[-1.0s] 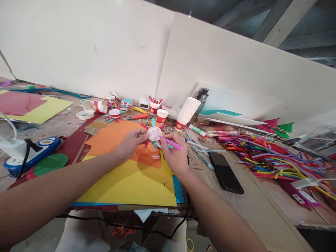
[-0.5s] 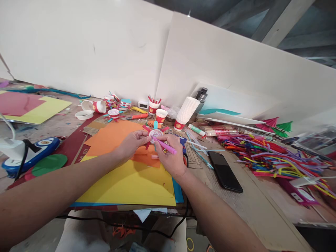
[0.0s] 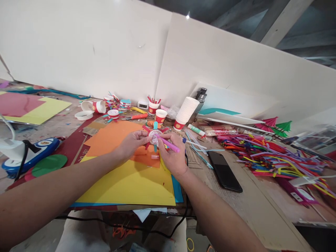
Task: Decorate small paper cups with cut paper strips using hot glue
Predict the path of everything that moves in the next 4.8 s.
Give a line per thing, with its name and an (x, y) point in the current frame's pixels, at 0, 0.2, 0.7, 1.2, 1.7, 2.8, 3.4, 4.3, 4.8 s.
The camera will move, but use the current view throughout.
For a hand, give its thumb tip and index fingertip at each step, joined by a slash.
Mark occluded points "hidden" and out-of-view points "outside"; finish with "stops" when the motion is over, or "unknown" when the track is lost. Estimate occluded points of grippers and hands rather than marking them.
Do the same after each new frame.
small paper cup decorated with red and teal strips: (155, 137) (155, 137) (151, 131) (141, 124) (142, 124) (158, 132) (156, 133) (125, 112) (113, 103)
pink marker: (170, 145) (172, 143) (174, 140) (157, 145) (133, 159) stops
left hand: (154, 138)/(152, 139) (153, 137)/(152, 138) (148, 130)/(148, 133) (138, 122)/(139, 123) (138, 122)/(139, 122) (151, 131)/(147, 126) (156, 142)/(154, 127) unknown
right hand: (160, 138)/(159, 138) (161, 137)/(161, 136) (166, 134)/(164, 133) (150, 147)/(151, 137) (149, 145)/(150, 141) (160, 135)/(161, 140) (157, 137)/(157, 140) (154, 139)/(153, 142) (153, 142)/(152, 143)

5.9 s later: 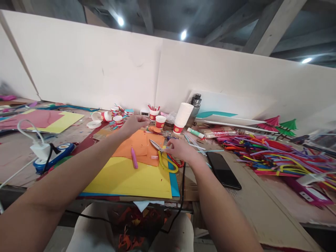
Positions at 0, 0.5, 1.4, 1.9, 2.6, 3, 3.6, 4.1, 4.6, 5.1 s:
pink marker: (134, 157) (134, 157) (146, 146) (150, 141) (150, 146) (154, 146) (195, 162) (187, 157) stops
small pink marker cap: (154, 157) (154, 157) (160, 138) (161, 137) (157, 143) (158, 143) (175, 148) (187, 151) stops
left hand: (150, 123)/(149, 123) (141, 137)/(134, 141) (153, 144)/(150, 147) (153, 142)/(154, 142) (152, 145)/(155, 143) (154, 145)/(153, 136) (148, 144)/(145, 146) (144, 139)/(141, 143) (139, 133)/(135, 138) (140, 133)/(137, 139)
right hand: (165, 150)/(168, 150) (165, 155)/(164, 151) (159, 139)/(161, 139) (163, 137)/(161, 138) (159, 141)/(157, 141) (158, 139)/(160, 141) (192, 147)/(188, 146) (187, 141)/(189, 142) (187, 134)/(184, 134) (187, 121)/(185, 121)

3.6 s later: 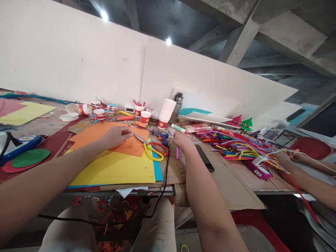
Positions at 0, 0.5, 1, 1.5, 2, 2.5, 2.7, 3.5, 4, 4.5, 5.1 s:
pink marker: (178, 150) (169, 145) stops
small pink marker cap: (159, 139) (171, 143) (171, 143) (171, 143) (171, 143) (171, 143) (171, 143) (171, 143) hidden hidden hidden
red and white paper cup: hidden hidden hidden hidden hidden (173, 101) (172, 99) (170, 85) (135, 117) (132, 121) (117, 114)
left hand: (133, 135)/(130, 137) (129, 130)/(126, 134) (123, 124)/(120, 130) (125, 124)/(122, 131) (122, 120)/(120, 127) (123, 121)/(120, 128) (124, 122)/(120, 129) (127, 124)/(122, 131) (128, 121)/(133, 120) (129, 125)/(131, 116) (118, 113)/(116, 112)
right hand: (175, 139)/(172, 138) (171, 133)/(172, 134) (171, 126)/(169, 127) (171, 114)/(169, 114) (172, 101)/(171, 101) (173, 103)/(172, 102) (170, 102)/(172, 101) (175, 80)/(173, 83) (145, 116)/(141, 116) (141, 124)/(139, 128) (150, 147)/(150, 144)

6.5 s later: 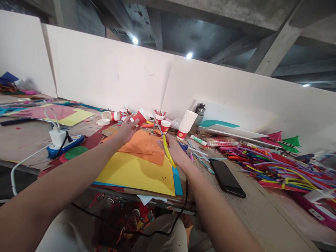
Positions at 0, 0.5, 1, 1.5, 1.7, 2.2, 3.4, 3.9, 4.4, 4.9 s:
left hand: (140, 119)/(136, 112) (144, 122)/(141, 113) (145, 122)/(141, 113) (144, 122)/(142, 115) (144, 122)/(142, 115) (144, 122)/(142, 115) (143, 121)/(142, 117) (141, 119)/(139, 113) (142, 119)/(140, 118) (135, 115)/(133, 116)
right hand: (157, 141)/(159, 140) (155, 143)/(158, 146) (156, 143)/(159, 147) (156, 144)/(159, 148) (156, 144)/(159, 149) (155, 144)/(158, 148) (158, 146)/(156, 148) (157, 146)/(156, 148) (154, 147)/(155, 146) (154, 144)/(159, 148)

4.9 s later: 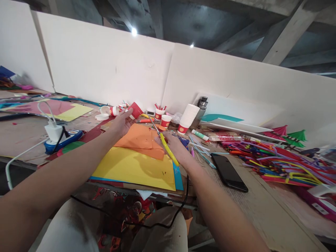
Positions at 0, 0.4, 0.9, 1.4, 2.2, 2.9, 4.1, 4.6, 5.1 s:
red and white paper cup: (136, 110) (145, 114) (147, 116) (152, 121) stops
left hand: (134, 108)/(132, 110) (141, 112)/(141, 116) (144, 116)/(144, 119) (149, 119)/(149, 122) (147, 117)/(150, 119) (146, 116)/(149, 118) (148, 117)/(149, 119) (151, 119)/(153, 118) (151, 119)/(152, 117)

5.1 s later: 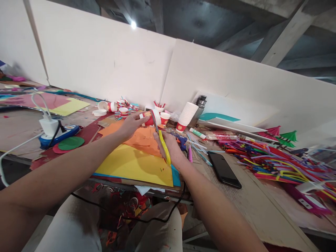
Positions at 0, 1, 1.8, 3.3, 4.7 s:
left hand: (150, 116)/(152, 114) (145, 111)/(148, 117) (148, 115)/(150, 118) stops

